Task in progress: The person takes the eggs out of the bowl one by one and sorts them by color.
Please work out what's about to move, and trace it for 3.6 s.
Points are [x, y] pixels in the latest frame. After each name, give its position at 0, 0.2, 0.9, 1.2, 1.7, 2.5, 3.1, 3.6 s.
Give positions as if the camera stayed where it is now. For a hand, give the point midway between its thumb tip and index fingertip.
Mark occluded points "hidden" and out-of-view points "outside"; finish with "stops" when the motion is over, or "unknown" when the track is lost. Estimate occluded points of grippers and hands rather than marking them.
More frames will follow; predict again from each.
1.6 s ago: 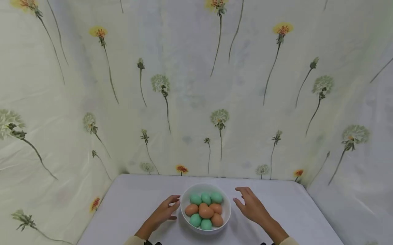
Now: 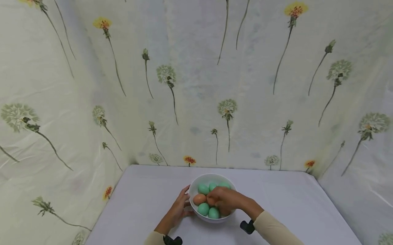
brown egg: [213, 201] [218, 197] [253, 197] [259, 204] [261, 209] stops
right hand: [219, 198] [224, 194] [256, 195] [260, 201] [261, 205] [263, 202] [253, 191] [226, 188]

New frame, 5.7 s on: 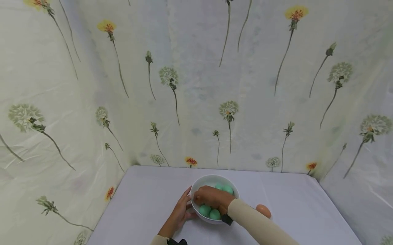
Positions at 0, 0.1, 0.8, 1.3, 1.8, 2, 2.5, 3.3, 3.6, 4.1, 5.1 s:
brown egg: [200, 200] [199, 200] [216, 191] [241, 186] [266, 194] [271, 201] [273, 210] stops
right hand: [203, 199] [204, 200] [220, 189] [244, 184] [268, 191] [274, 197] [275, 205] [251, 186] [238, 183] [220, 196] [217, 205]

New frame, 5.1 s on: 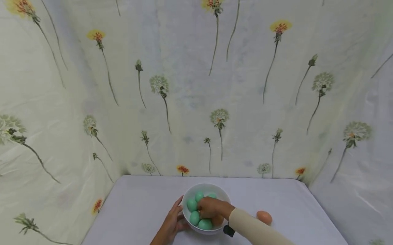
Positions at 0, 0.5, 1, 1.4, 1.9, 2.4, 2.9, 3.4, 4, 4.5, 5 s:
brown egg: [204, 210] [208, 206] [242, 191] [272, 205] [281, 218] [277, 221] stops
right hand: [209, 213] [213, 204] [244, 189] [271, 203] [280, 214] [277, 216] [267, 202] [231, 195] [220, 203] [220, 209] unknown

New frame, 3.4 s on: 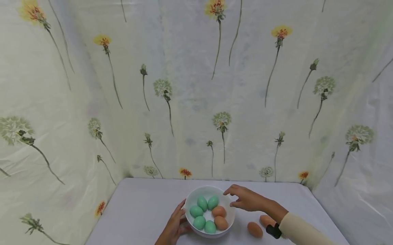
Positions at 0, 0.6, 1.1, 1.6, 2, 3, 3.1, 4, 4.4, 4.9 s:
brown egg: [219, 212] [219, 212] [217, 212] [216, 213] [214, 214] [224, 203] [227, 201] [286, 213] [296, 227] [295, 231]
right hand: [233, 198] [223, 206] [222, 212] unknown

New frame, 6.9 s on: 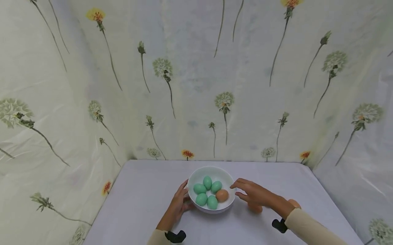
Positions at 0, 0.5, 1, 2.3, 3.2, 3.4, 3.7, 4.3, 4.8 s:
brown egg: [222, 195] [222, 195] [221, 196] [222, 189] [267, 186] [283, 188] [309, 204] [307, 210] [305, 210]
right hand: [239, 189] [226, 192] [224, 195] [226, 185] [268, 181] [284, 183] [307, 196] [304, 202] [301, 196]

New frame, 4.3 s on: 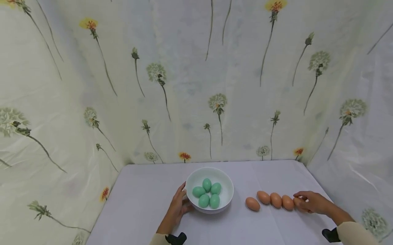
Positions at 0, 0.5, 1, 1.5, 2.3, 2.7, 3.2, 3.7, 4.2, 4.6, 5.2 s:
mint green egg: [207, 184] [207, 184] [207, 184] [207, 184] [207, 184] [205, 184] [207, 186] [215, 180] [242, 186] [260, 206] [269, 223]
right hand: [299, 197] [295, 191] [261, 174] [226, 175] [213, 180] [211, 184] [212, 186] [219, 180] [244, 185] [262, 205] [269, 221]

